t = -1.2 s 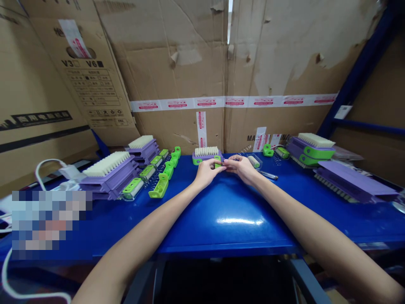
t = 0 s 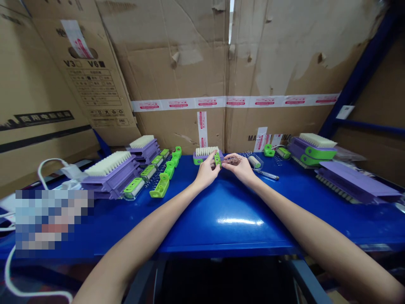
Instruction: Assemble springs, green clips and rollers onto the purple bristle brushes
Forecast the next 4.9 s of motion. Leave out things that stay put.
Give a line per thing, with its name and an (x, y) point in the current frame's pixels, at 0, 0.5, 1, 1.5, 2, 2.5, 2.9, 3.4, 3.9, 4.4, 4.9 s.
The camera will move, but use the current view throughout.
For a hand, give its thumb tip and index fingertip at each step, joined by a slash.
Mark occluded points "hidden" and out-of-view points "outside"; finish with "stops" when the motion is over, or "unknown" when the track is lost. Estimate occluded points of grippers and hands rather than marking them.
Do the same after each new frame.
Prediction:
small green clip: (217, 159) (219, 160) (218, 163) (218, 163) (219, 163) (219, 165) stops
metal coil spring: (239, 156) (237, 160) (234, 165) (234, 165) (236, 163) (235, 164) stops
left hand: (220, 165)/(218, 149) (220, 166)/(221, 156) (219, 165)/(220, 157) (219, 168)/(222, 155) (220, 167)/(221, 155) (219, 167)/(222, 155) (221, 169)/(223, 157) (220, 167)/(224, 160) stops

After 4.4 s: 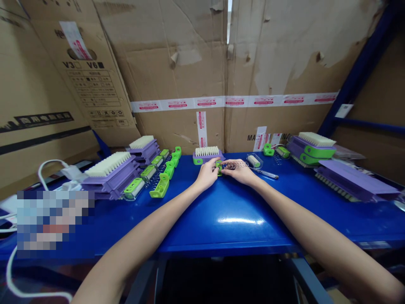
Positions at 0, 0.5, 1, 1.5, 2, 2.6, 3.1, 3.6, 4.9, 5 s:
small green clip: (219, 167) (219, 167) (220, 168) (220, 170) (220, 170) (221, 170) (221, 172) (222, 173) (216, 176) (218, 175)
metal coil spring: (234, 165) (233, 165) (233, 167) (233, 168) (232, 167) (233, 166) (232, 171) (232, 174) (215, 162) (215, 161)
left hand: (219, 169)/(223, 158) (218, 168)/(223, 159) (218, 170)/(222, 159) (219, 169)/(222, 161) (220, 171)/(223, 162) (222, 169)/(222, 162) (224, 173)/(224, 164) (224, 176)/(226, 164) (224, 166)/(218, 174) (224, 165)/(218, 172)
right hand: (221, 171)/(219, 166) (222, 170)/(218, 165) (221, 170)/(219, 167) (222, 172)/(218, 166) (221, 171)/(219, 167) (221, 170)/(219, 166) (222, 172)/(221, 168) (220, 172)/(220, 169) (250, 160)/(251, 156) (251, 161)/(251, 157)

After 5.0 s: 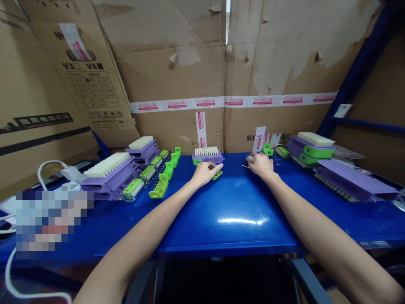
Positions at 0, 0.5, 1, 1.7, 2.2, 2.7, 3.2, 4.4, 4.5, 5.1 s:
purple bristle brush: (207, 155) (207, 155) (207, 155) (207, 156) (207, 157) (206, 161) (208, 162) (216, 162) (216, 162) (211, 159)
small green clip: (217, 175) (222, 168) (242, 156) (242, 162) (243, 163) hidden hidden (240, 153) (238, 154) (229, 158)
metal coil spring: (215, 161) (224, 154) (233, 147) (232, 156) (232, 159) (232, 164) hidden (235, 154) hidden hidden
left hand: (223, 165)/(218, 172) (219, 157)/(213, 160) (215, 169)/(212, 155) (212, 167)/(206, 157) (212, 168)/(208, 149) (211, 168)/(205, 157) (213, 171)/(206, 159) (216, 170)/(215, 152) (217, 169)/(215, 153) (213, 166)/(206, 152)
right hand: (251, 161)/(251, 157) (221, 165)/(221, 158) (237, 151)/(240, 149) (243, 154)/(240, 153) stops

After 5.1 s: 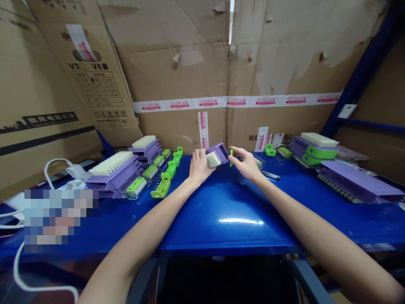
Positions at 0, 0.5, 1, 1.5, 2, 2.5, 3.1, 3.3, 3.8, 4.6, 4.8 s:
white and green roller: hidden hidden hidden hidden (255, 152) (240, 159) (234, 157) (233, 157) (236, 155) stops
clear plastic cover: hidden hidden hidden hidden (249, 145) (238, 167) stops
right hand: (229, 156)/(228, 148) (228, 156)/(231, 144) (227, 157)/(225, 158) (248, 155)/(250, 147) (255, 145)/(255, 145) (235, 161)/(233, 155) (231, 154)/(232, 148) (230, 155)/(233, 149) (233, 152)/(233, 148) (233, 154)/(234, 141) (232, 154)/(230, 145)

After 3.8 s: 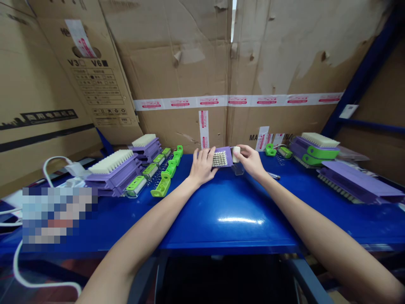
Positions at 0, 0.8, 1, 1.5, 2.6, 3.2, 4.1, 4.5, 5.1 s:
white and green roller: (236, 155) (235, 153) (235, 152) (233, 152) (233, 154) (231, 154) (222, 156) stops
left hand: (217, 166)/(215, 147) (220, 165)/(215, 150) (215, 164)/(214, 151) (210, 162)/(213, 151) (211, 163)/(214, 153) (210, 162)/(212, 150) (219, 165)/(217, 149) (224, 166)/(219, 148) (224, 163)/(221, 152)
right hand: (233, 152)/(234, 147) (233, 153)/(234, 140) (232, 153)/(231, 144) (235, 143)/(227, 151) (234, 145)/(225, 152) (230, 146)/(225, 152) (220, 155)/(217, 155) (222, 154)/(221, 151) (223, 158)/(223, 147)

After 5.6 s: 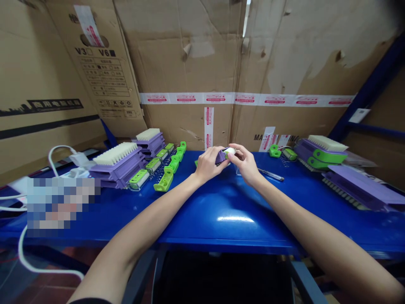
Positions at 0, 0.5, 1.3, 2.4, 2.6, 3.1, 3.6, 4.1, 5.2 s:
purple bristle brush: (216, 157) (215, 158) (206, 148) (214, 160) (215, 162) (219, 160) (220, 163) (222, 162) (216, 155)
white and green roller: (229, 153) (229, 152) (214, 141) (232, 161) (235, 166) (237, 160) (238, 162) hidden hidden
clear plastic cover: (239, 173) (239, 173) (239, 173) (236, 166) (237, 169) (238, 165) (240, 163) (241, 159) hidden
left hand: (229, 159)/(225, 150) (229, 158)/(226, 150) (219, 149)/(208, 138) (231, 171)/(231, 155) (234, 176)/(234, 160) (227, 175)/(223, 149) (230, 176)/(224, 152) (229, 174)/(226, 150) (227, 161)/(214, 156)
right hand: (228, 154)/(229, 146) (228, 152)/(226, 146) (235, 160)/(244, 151) (237, 152)/(235, 154) (232, 156)/(231, 157) (235, 153)/(235, 147) (233, 156)/(234, 146) (232, 154)/(236, 149) (252, 168)/(250, 163)

